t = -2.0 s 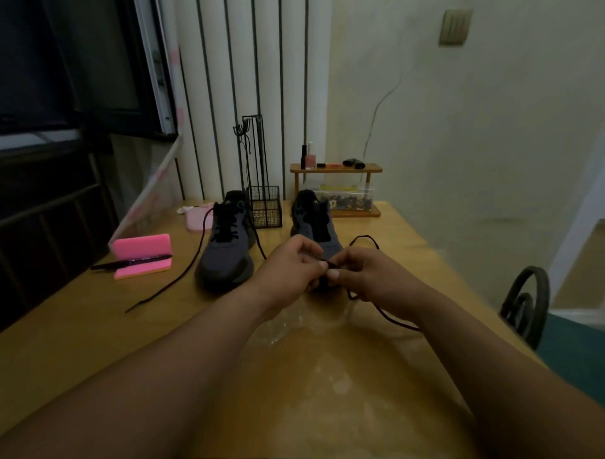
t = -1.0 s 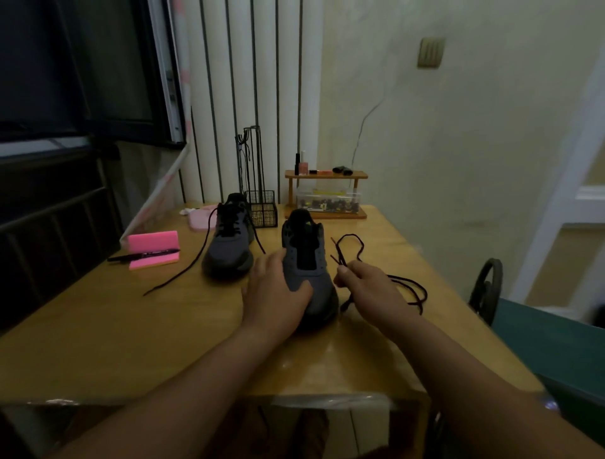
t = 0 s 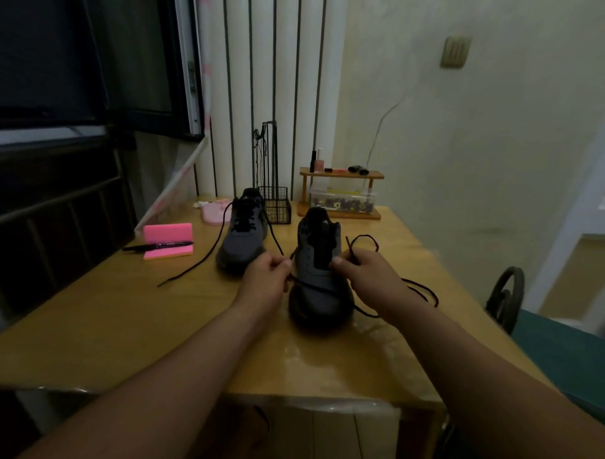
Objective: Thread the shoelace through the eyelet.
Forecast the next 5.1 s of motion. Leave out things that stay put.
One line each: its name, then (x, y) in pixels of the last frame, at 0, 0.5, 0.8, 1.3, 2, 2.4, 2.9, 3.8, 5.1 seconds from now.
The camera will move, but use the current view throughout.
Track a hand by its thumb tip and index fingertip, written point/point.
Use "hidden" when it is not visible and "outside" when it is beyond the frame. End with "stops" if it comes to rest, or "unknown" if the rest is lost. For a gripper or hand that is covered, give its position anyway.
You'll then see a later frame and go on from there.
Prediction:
black shoelace: (357, 307) (357, 309) (355, 309) (356, 307) (353, 310) (353, 311) (349, 313) (349, 296) (335, 278)
left hand: (287, 260)/(292, 264) (297, 261)/(299, 265) (295, 262)/(298, 267) (297, 264)/(296, 272) (297, 266)/(294, 271) (297, 268)/(297, 265) (297, 246)/(313, 249) (297, 262)/(312, 257) (308, 280)/(315, 260)
right hand: (335, 256)/(331, 266) (320, 257)/(313, 256) (317, 261)/(309, 258) (315, 263)/(310, 260) (308, 266)/(302, 267) (305, 268)/(302, 274) (306, 259)/(306, 267) (312, 265)/(308, 263) (329, 240)/(334, 242)

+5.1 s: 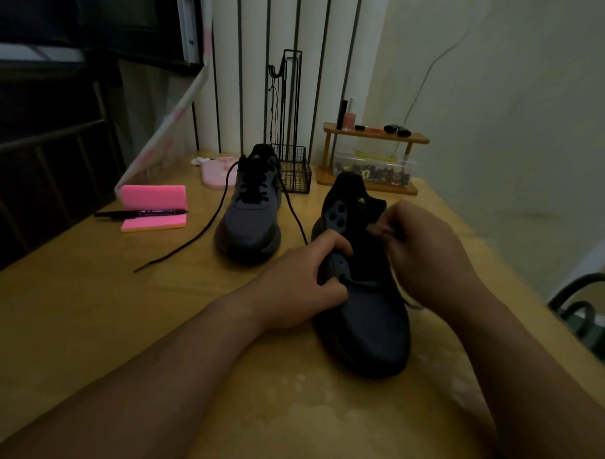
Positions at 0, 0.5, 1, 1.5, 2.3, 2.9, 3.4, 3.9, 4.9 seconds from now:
black shoelace: (380, 282) (412, 274) (406, 294) (412, 293) (413, 295) (409, 297) (403, 298) (349, 281) (358, 286)
left hand: (342, 284)/(353, 256) (380, 244)/(361, 234) (381, 226)/(357, 215) (289, 187)/(266, 162) (382, 259)/(386, 259) (384, 261)/(385, 259) (384, 269)/(386, 274) (325, 171)/(333, 181) (365, 197)/(364, 201)
right hand: (375, 228)/(382, 231) (424, 204)/(419, 215) (384, 241)/(384, 260) (416, 229)/(406, 249) (401, 265)/(408, 275) (389, 265)/(399, 277) (391, 266)/(396, 275) (366, 281)/(384, 272) (359, 282)/(389, 274)

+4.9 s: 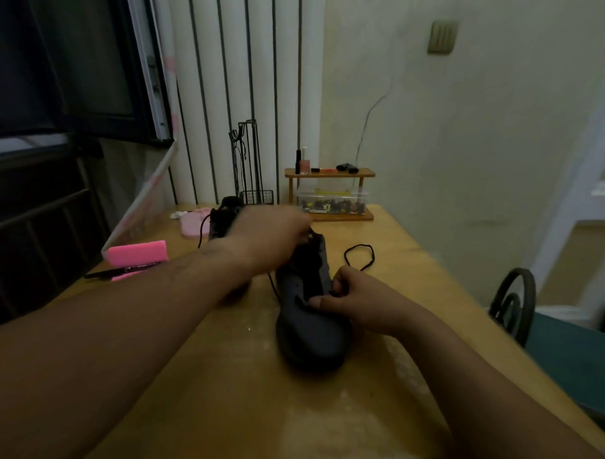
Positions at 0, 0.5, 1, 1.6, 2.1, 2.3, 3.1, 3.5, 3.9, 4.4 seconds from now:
black shoelace: (310, 305) (346, 309) (328, 268) (325, 207) (331, 276) (344, 303) (321, 222) (325, 186) (310, 202) (302, 198)
left hand: (306, 234)/(306, 237) (286, 172)/(284, 170) (271, 245)/(277, 258) (293, 99)/(313, 110) (270, 120)/(293, 142) (267, 162)/(280, 179) (287, 90)/(312, 111) outside/(340, 25) (292, 6)/(316, 34) (277, 53)/(292, 57)
right hand: (309, 302)/(335, 292) (282, 187)/(276, 196) (318, 165)/(307, 185) (326, 99)/(313, 125) (302, 202)/(296, 210) (289, 264)/(291, 263) (320, 107)/(306, 142) (302, 61)/(293, 75) (299, 140)/(295, 144) (303, 267)/(298, 273)

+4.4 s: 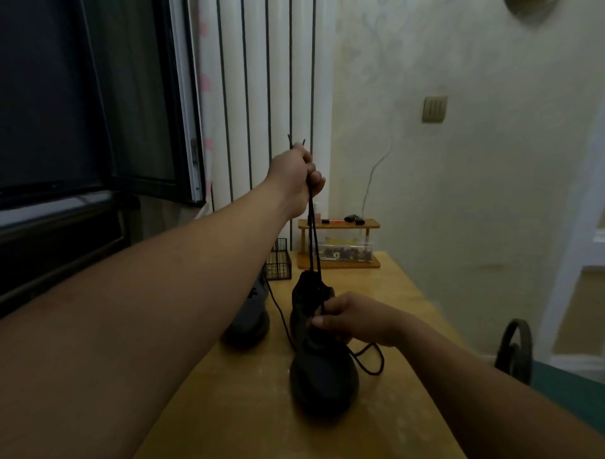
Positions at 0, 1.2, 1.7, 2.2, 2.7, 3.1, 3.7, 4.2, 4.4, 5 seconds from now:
black shoelace: (316, 260) (337, 327) (346, 339) (351, 353) (350, 345) (333, 335) (347, 334) (336, 282) (338, 283) (330, 282)
left hand: (297, 153)/(309, 159) (311, 280)/(313, 275) (321, 272)/(327, 283) (328, 345)/(324, 340) (323, 374)/(308, 410) (315, 314)/(327, 344) (332, 354)/(315, 318) (328, 357)/(315, 323) (325, 314)/(314, 307) (319, 272)/(327, 284)
right hand: (316, 318)/(312, 323) (316, 241)/(313, 251) (326, 311)/(321, 316) (319, 309)/(322, 320) (319, 308)/(320, 318) (318, 310)/(320, 319) (318, 290)/(321, 300) (314, 242)/(314, 251) (314, 240)/(311, 250) (310, 312)/(314, 320)

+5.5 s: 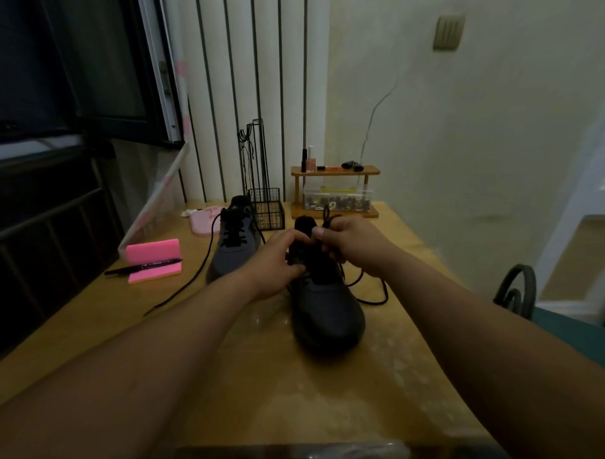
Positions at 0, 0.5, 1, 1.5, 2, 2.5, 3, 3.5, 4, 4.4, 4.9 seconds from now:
dark gray sneaker: (322, 286) (315, 288) (316, 290) (313, 289) (310, 288) (310, 288) (310, 288) (310, 288) (310, 288) (322, 284) (323, 286)
black shoelace: (355, 278) (346, 281) (347, 284) (346, 284) (348, 251) (294, 227) (268, 265) (265, 312) (256, 329) (276, 322) (284, 324)
left hand: (304, 266)/(312, 243) (295, 257)/(307, 231) (327, 286)/(314, 243) (305, 258)/(308, 265) (309, 222)/(310, 234) (253, 274)/(248, 255) (246, 275)/(238, 295) (278, 249)/(279, 261) (280, 258)/(286, 266) (291, 264)/(295, 272) (301, 273)/(300, 285)
right hand: (316, 229)/(317, 241) (319, 222)/(309, 230) (320, 227)/(313, 241) (334, 217)/(326, 240) (329, 174)/(318, 192) (331, 187)/(315, 197) (320, 221)/(304, 232) (304, 231)/(291, 242) (311, 260)/(326, 241) (330, 246)/(333, 239) (318, 274)/(318, 271)

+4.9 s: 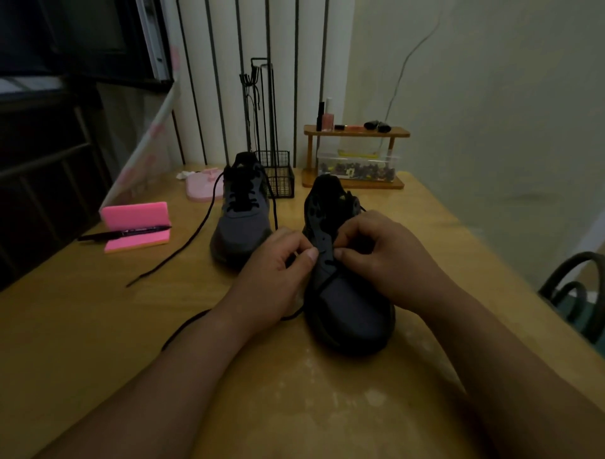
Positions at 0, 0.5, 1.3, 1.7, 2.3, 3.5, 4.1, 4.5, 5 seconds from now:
black shoelace: (289, 315) (275, 314) (294, 310) (279, 310) (323, 270) (315, 275) (352, 250) (338, 254) (368, 223)
left hand: (314, 251)/(312, 266) (320, 245)/(313, 257) (315, 251)/(313, 263) (311, 231)/(344, 221) (301, 236)/(330, 233) (305, 254)/(331, 228) (299, 242)/(330, 231) (298, 235)/(331, 235) (299, 230)/(333, 233)
right hand: (335, 253)/(337, 248) (330, 253)/(328, 244) (378, 219)/(368, 225) (353, 220)/(355, 227) (398, 197)/(390, 211) (343, 229)/(349, 239) (386, 203)/(378, 216) (342, 243)/(340, 247) (391, 195)/(384, 217)

